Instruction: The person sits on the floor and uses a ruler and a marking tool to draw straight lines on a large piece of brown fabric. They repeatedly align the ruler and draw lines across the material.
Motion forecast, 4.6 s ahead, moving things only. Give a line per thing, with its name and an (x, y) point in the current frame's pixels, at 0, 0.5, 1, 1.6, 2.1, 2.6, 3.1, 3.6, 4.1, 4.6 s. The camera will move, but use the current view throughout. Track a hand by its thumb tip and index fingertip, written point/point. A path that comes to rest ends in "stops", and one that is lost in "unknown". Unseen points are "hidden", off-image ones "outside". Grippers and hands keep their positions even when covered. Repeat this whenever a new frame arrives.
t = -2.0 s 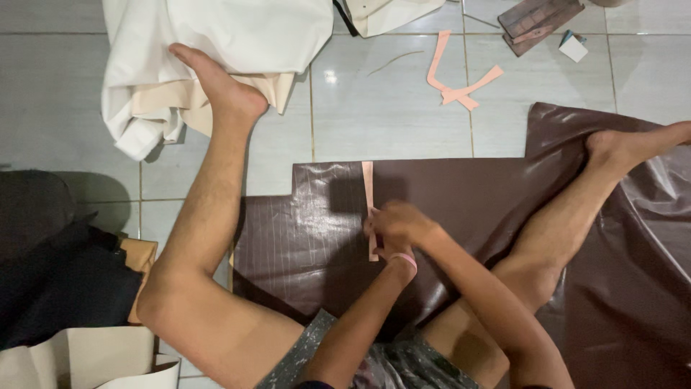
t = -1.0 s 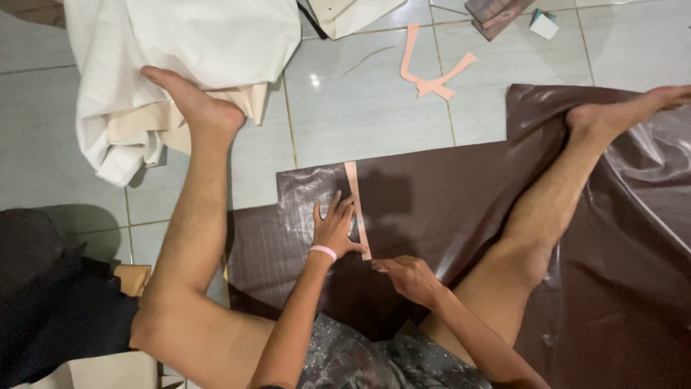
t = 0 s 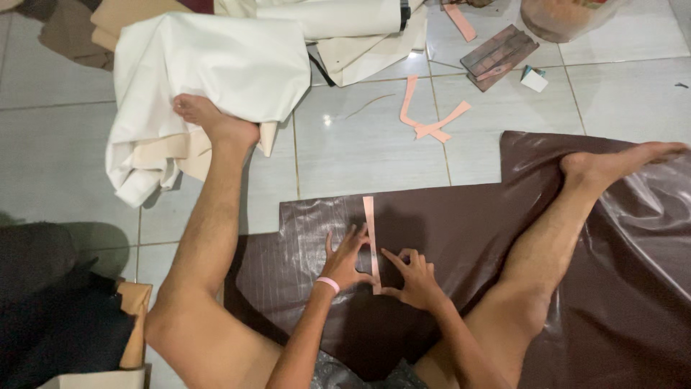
pink ruler strip (template): (373, 245) (374, 246) (374, 243) (372, 242) (373, 232) (378, 235) (378, 240) (378, 240) (377, 242) (367, 274)
thin marking tool: hidden hidden hidden hidden (368, 270) (373, 199) (385, 242) (398, 286) (388, 252) (445, 255)
left hand: (379, 286)/(365, 227) (376, 285)/(369, 231) (376, 284)/(370, 231) (375, 285)/(370, 236) (387, 276)/(390, 252) (393, 267)/(391, 250) (380, 284)/(373, 229) (382, 284)/(374, 226) (379, 283)/(377, 233) (365, 248)/(356, 251)
right hand: (385, 288)/(386, 253) (382, 293)/(381, 257) (382, 290)/(380, 255) (383, 286)/(383, 250) (372, 273)/(367, 275) (378, 215)/(373, 209) (399, 269)/(386, 253) (410, 292)/(397, 286) (403, 258)/(391, 250) (450, 252)/(444, 250)

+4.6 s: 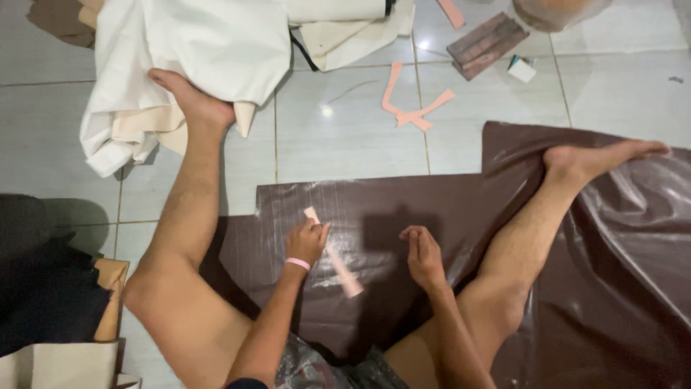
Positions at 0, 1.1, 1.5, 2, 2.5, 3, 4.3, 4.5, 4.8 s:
pink ruler strip (template): (333, 254) (354, 228) (353, 229) (353, 229) (351, 214) (353, 212) (354, 214) (352, 215) (354, 226)
thin marking tool: (405, 234) hidden hidden hidden hidden (341, 246) (366, 261) (377, 236) (366, 208)
left hand: (331, 229)/(322, 231) (355, 264)/(351, 213) (355, 266)/(351, 214) (355, 265)/(351, 213) (360, 242)/(359, 222) (368, 252)/(371, 231) (357, 252)/(349, 196) (355, 254)/(347, 196) (355, 265)/(348, 204)
right hand: (409, 231)/(404, 230) (362, 277)/(362, 239) (362, 277)/(362, 240) (360, 277)/(360, 239) (375, 220)/(382, 207) (351, 248)/(342, 253) (382, 268)/(368, 262) (383, 242)/(373, 235) (375, 213)/(365, 210)

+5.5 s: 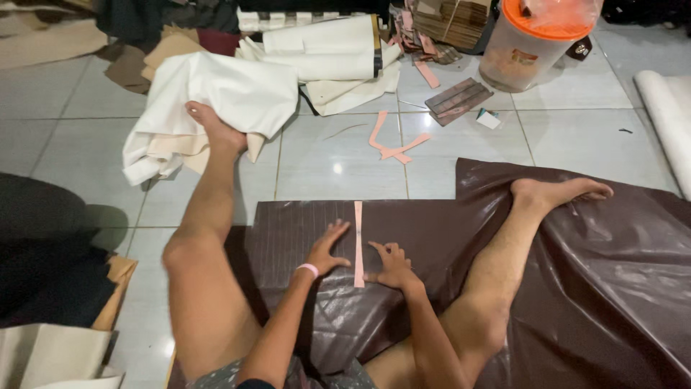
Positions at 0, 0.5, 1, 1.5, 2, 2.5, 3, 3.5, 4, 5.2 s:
pink ruler strip (template): (358, 244) (356, 250) (347, 231) (338, 217) (340, 213) (336, 212) (348, 223) (348, 216) (342, 212) (349, 211)
thin marking tool: hidden hidden hidden hidden hidden hidden (337, 240) (341, 169) hidden hidden
left hand: (347, 267)/(343, 224) (346, 273)/(325, 248) (331, 237)/(319, 223) (337, 243)/(335, 200) (337, 240)/(337, 197) (339, 248)/(340, 208) (363, 261)/(367, 239) (356, 235)/(356, 222) (342, 243)/(339, 200) (349, 243)/(345, 201)
right hand: (364, 276)/(371, 243) (359, 296)/(362, 257) (350, 274)/(353, 241) (343, 257)/(346, 229) (342, 254)/(346, 227) (346, 240)/(358, 214) (345, 244)/(336, 245) (351, 174)/(341, 171) (358, 247)/(348, 231) (365, 231)/(367, 215)

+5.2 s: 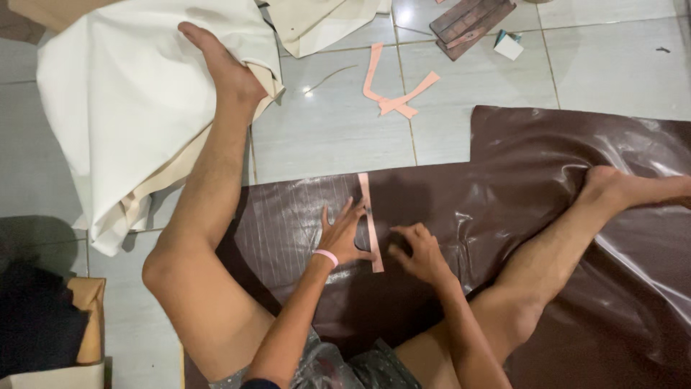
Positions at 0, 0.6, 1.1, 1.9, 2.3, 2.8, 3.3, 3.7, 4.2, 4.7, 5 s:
pink ruler strip (template): (370, 223) (370, 220) (370, 220) (371, 217) (378, 216) (377, 221) (376, 218) (377, 221) (368, 226) (403, 220) (392, 215)
thin marking tool: hidden hidden hidden (372, 251) (379, 255) (388, 259) (399, 264) (381, 209) (452, 233) hidden hidden
left hand: (375, 264)/(364, 209) (375, 258)/(362, 200) (375, 259)/(366, 201) (393, 255)/(394, 237) (388, 246)/(390, 228) (382, 259)/(373, 207) (382, 260)/(371, 208) (382, 264)/(370, 203) (377, 225)/(367, 223) (396, 219)/(384, 213) (393, 247)/(378, 193)
right hand: (394, 248)/(394, 228) (384, 272)/(380, 236) (383, 271)/(379, 236) (383, 260)/(379, 259) (383, 202)/(376, 197) (395, 218)/(385, 204) (417, 271)/(399, 261) (396, 215)/(387, 208) (461, 231)/(455, 229) (411, 265)/(413, 231) (404, 262)/(402, 231)

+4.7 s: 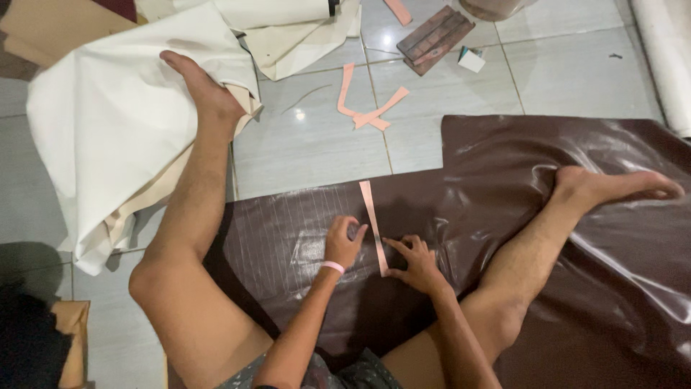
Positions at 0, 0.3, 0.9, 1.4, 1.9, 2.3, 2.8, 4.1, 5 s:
pink ruler strip (template): (376, 229) (365, 224) (362, 224) (361, 224) (362, 222) (364, 224) (368, 218) (368, 223) (379, 219)
thin marking tool: hidden hidden hidden hidden hidden (365, 257) (359, 173) (395, 224) hidden
left hand: (368, 229)/(356, 223) (367, 257)/(350, 204) (367, 258)/(352, 205) (369, 260)/(353, 204) (381, 246)/(386, 231) (385, 256)/(386, 241) (378, 247)/(375, 225) (381, 263)/(366, 212) (384, 254)/(370, 202)
right hand: (386, 274)/(385, 239) (379, 271)/(376, 240) (375, 272)/(372, 242) (376, 273)/(372, 242) (376, 241)/(365, 233) (373, 265)/(365, 261) (364, 175)/(358, 173) (406, 231)/(397, 223) (392, 268)/(388, 234)

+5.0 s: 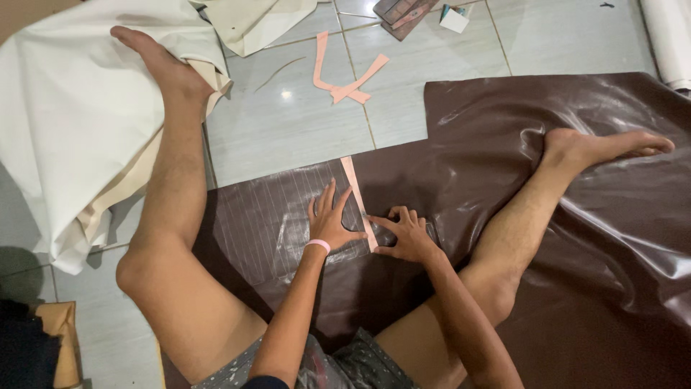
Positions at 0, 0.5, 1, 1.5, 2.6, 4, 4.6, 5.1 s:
pink ruler strip (template): (361, 204) (360, 204) (360, 200) (363, 200) (369, 216) (382, 222) (386, 217) (385, 231)
left hand: (368, 240)/(350, 187) (369, 240)/(352, 186) (381, 232)/(375, 219) (387, 240)/(386, 227) (378, 256)/(359, 203) (372, 270)/(362, 231) (230, 250)/(215, 231) (240, 165)/(225, 141)
right hand: (377, 254)/(371, 219) (375, 252)/(369, 218) (381, 212)/(374, 198) (379, 244)/(363, 230) (403, 263)/(389, 259) (396, 268)/(394, 230) (394, 261)/(398, 235) (389, 265)/(394, 241)

